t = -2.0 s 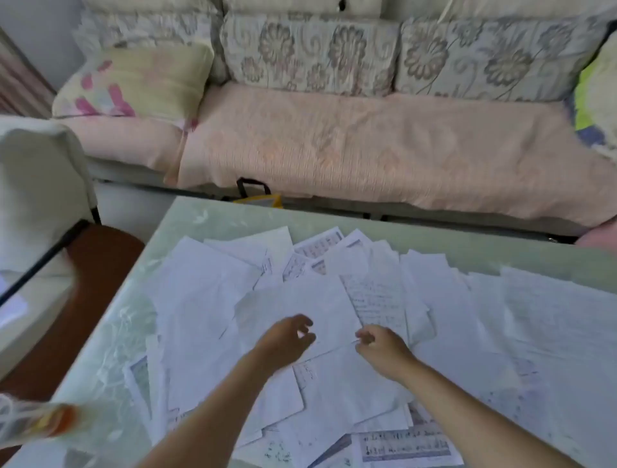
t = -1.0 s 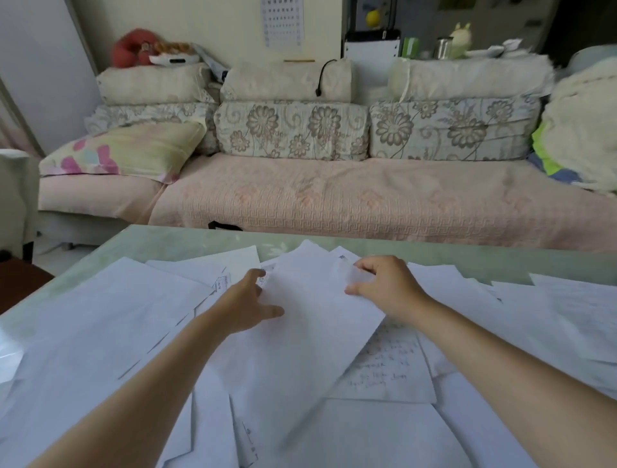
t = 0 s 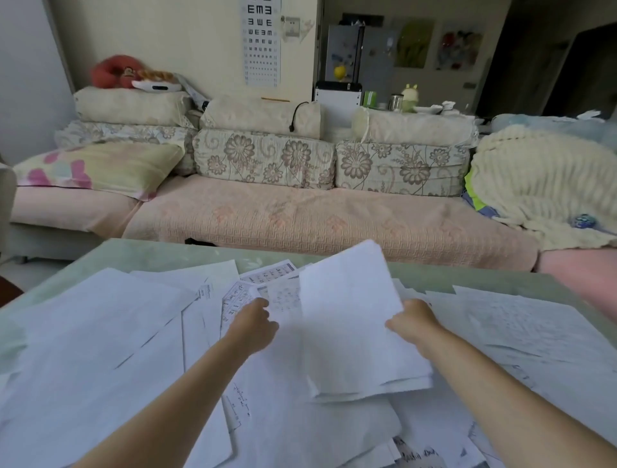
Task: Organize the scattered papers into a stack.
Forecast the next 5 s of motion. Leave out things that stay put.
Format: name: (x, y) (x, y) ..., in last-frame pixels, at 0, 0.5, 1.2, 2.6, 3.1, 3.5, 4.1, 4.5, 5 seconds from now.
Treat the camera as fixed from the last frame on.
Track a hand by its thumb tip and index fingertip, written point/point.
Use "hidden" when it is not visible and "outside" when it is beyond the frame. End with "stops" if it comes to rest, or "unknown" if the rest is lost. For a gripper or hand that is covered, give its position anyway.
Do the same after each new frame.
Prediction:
blank white sheet: (352, 318) (399, 369) (394, 368) (394, 368) hidden hidden hidden hidden hidden
blank white sheet: (313, 425) (310, 399) (326, 365) hidden hidden hidden hidden hidden hidden
white sheet with a diagram: hidden hidden (241, 462) (305, 408) (382, 359) (392, 356) (400, 368) hidden hidden
white handwritten sheet: (281, 296) (281, 296) (281, 296) (281, 296) (303, 311) (317, 321) (322, 289) (384, 350) (378, 357)
left hand: (277, 321)/(264, 301) (304, 377)/(275, 332) (287, 360)/(261, 313) (316, 429)/(318, 403) (301, 343)/(287, 334) (293, 334)/(297, 334) (316, 307)/(297, 270) (349, 370)/(352, 345) (390, 374)/(387, 357)
right hand: (389, 326)/(390, 322) (363, 354)/(362, 325) (370, 354)/(372, 357) (353, 391)/(347, 385) (443, 378)/(432, 361) (439, 372)/(439, 350) (433, 355)/(415, 350) (429, 361)/(428, 355) (438, 371)/(439, 355)

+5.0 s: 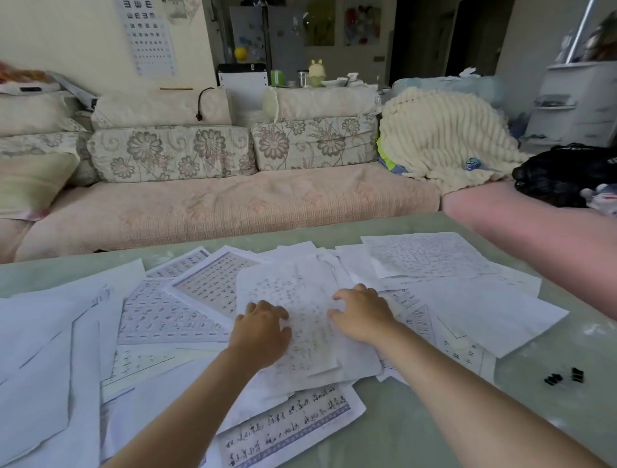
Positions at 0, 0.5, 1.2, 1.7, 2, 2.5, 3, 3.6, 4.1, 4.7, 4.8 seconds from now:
white handwritten sheet: (291, 314) (274, 300) (274, 300) (274, 300) (274, 300) (274, 300) hidden hidden hidden hidden hidden
densely handwritten white sheet: (420, 256) (420, 256) (421, 247) (430, 253) (429, 252) (388, 252) (309, 288) (281, 309) (297, 309) stops
blank white sheet: (492, 311) (492, 311) (492, 311) (492, 311) (492, 311) (492, 311) (492, 311) (492, 311) (467, 293) (442, 292) (433, 296)
left hand: (289, 322)/(289, 309) (371, 292)/(367, 271) (382, 281)/(382, 264) (386, 270)/(386, 271) (377, 269)/(385, 270) (360, 265)/(374, 269) (351, 343)/(362, 318) (349, 308)/(348, 294) (469, 342)/(461, 301) (379, 272)/(387, 279) (379, 285)/(378, 292)
right hand: (332, 308)/(337, 296) (383, 293)/(402, 258) (392, 279)/(392, 254) (398, 278)/(398, 269) (398, 283)/(391, 267) (405, 267)/(400, 246) (361, 317)/(368, 307) (405, 291)/(396, 279) (499, 306)/(529, 297) (499, 331)/(492, 323) (486, 339)/(477, 332)

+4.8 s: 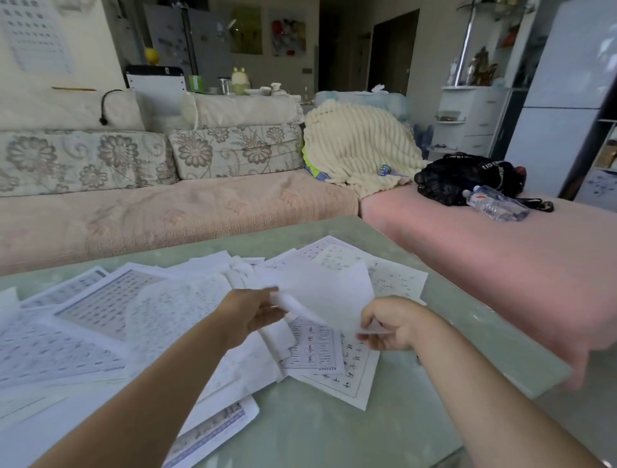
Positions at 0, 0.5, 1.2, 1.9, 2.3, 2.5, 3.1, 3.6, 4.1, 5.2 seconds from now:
blank white sheet: (323, 294) (190, 339) (171, 364) (174, 353) (186, 353) (190, 350) (153, 283) (155, 304) (158, 312) (201, 308)
left hand: (274, 290)/(276, 297) (156, 340)/(154, 342) (132, 358)/(119, 360) (123, 344)/(121, 337) (135, 346)/(133, 337) (136, 345)/(135, 335) (102, 278)/(94, 267) (75, 245)/(41, 229) (37, 198)/(42, 209) (115, 290)/(105, 278)
right hand: (368, 327)/(361, 322) (265, 324)/(263, 327) (230, 328)/(237, 318) (241, 319)/(264, 301) (235, 303)/(250, 298) (228, 283)/(242, 296) (215, 263)/(210, 249) (205, 260)/(216, 235) (208, 280)/(196, 261) (242, 290)/(245, 273)

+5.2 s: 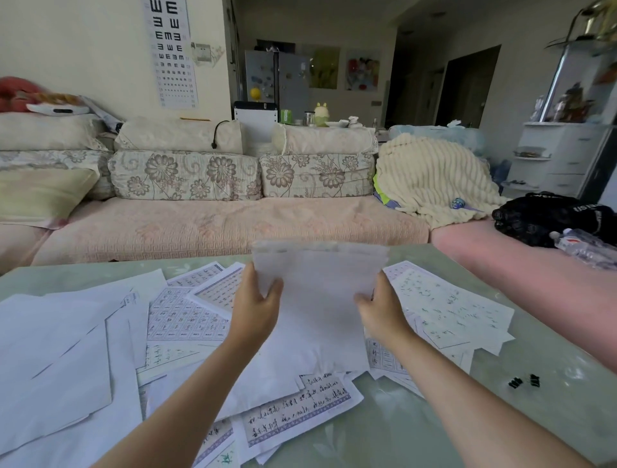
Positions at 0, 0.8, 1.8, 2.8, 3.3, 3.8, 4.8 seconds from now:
blank white sheet: (316, 304) (313, 335) (344, 301) (445, 324) (452, 315) stops
purple-bordered calligraphy sheet: (220, 292) (220, 292) (220, 292) (220, 292) (220, 292) (252, 297) (299, 303)
purple grid practice sheet: (181, 317) (181, 317) (181, 317) (181, 317) (181, 317) (181, 317) (209, 312)
left hand: (279, 278)/(274, 268) (260, 338)/(265, 328) (291, 284)/(291, 276) (432, 321)/(429, 305) (389, 311)/(386, 295) (275, 332)/(262, 307) (250, 343)/(236, 318)
right hand: (357, 294)/(360, 281) (351, 347)/(349, 342) (406, 313)/(412, 296) (473, 304)/(473, 295) (400, 293)/(398, 290) (273, 336)/(272, 299) (281, 329)/(297, 310)

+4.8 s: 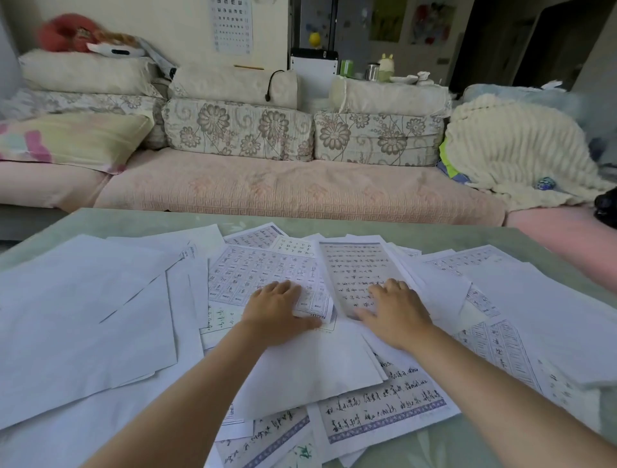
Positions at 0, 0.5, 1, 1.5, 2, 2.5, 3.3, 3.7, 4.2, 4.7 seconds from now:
purple-bordered calligraphy sheet: (362, 278) (356, 267) (288, 306) (299, 327) (308, 331) (354, 287) (315, 306) (312, 300) (346, 313) (348, 317)
purple grid practice sheet: (265, 275) (295, 297) (292, 359) hidden hidden hidden hidden hidden hidden hidden
cream sheet with rows of small characters: (297, 246) (297, 246) (297, 246) (297, 246) (297, 246) (276, 286) (249, 292) (224, 322) hidden hidden
cream sheet with green handwriting: hidden hidden hidden hidden hidden (215, 288) (215, 288) (215, 288) (215, 288) (264, 283)
left hand: (320, 318)/(301, 288) (293, 330)/(307, 328) (233, 315)/(227, 312) (250, 316)/(226, 293) (249, 314)/(247, 307) (264, 297)/(253, 299) (269, 308)/(265, 299) (258, 302)/(267, 292) (243, 283)/(243, 253) (260, 276)/(256, 253)
right hand: (354, 307)/(370, 287) (375, 288)/(363, 282) (321, 354)/(296, 341) (320, 315)/(356, 294) (334, 314)/(336, 305) (384, 293)/(384, 285) (353, 294)/(349, 288) (341, 295)/(341, 286) (367, 301)/(380, 296) (372, 301)/(381, 293)

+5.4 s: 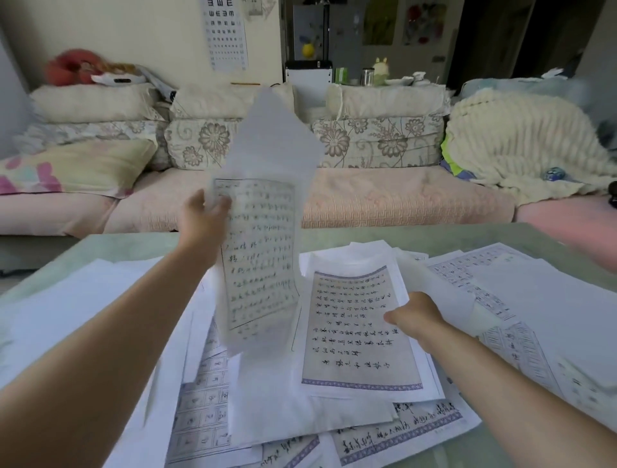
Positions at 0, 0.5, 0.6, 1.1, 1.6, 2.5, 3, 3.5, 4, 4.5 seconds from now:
purple-bordered calligraphy sheet: (357, 328) (364, 304) (363, 324) (347, 301) hidden hidden hidden hidden hidden hidden
cream sheet with green handwriting: (258, 259) (289, 405) (272, 440) outside outside (252, 391) (353, 388) (356, 383) (402, 271) hidden
plain white sheet: (273, 140) (262, 254) (258, 274) (249, 285) (240, 289) (245, 273) hidden hidden hidden hidden
left hand: (227, 194)/(225, 200) (226, 312)/(219, 316) (226, 330)/(219, 330) (235, 339)/(230, 327) (216, 318)/(219, 325) (254, 343)/(257, 330) (290, 340)/(270, 312) (293, 336)/(274, 330) (307, 247)/(302, 234) (311, 135)/(310, 166)
right hand: (383, 318)/(394, 308) (368, 329)/(374, 318) (372, 321)/(385, 292) (325, 341)/(337, 335) (350, 336)/(350, 329) (339, 316)/(355, 307) (380, 325)/(393, 319) (373, 328)/(381, 315) (411, 237)/(414, 220) (410, 257)/(413, 231)

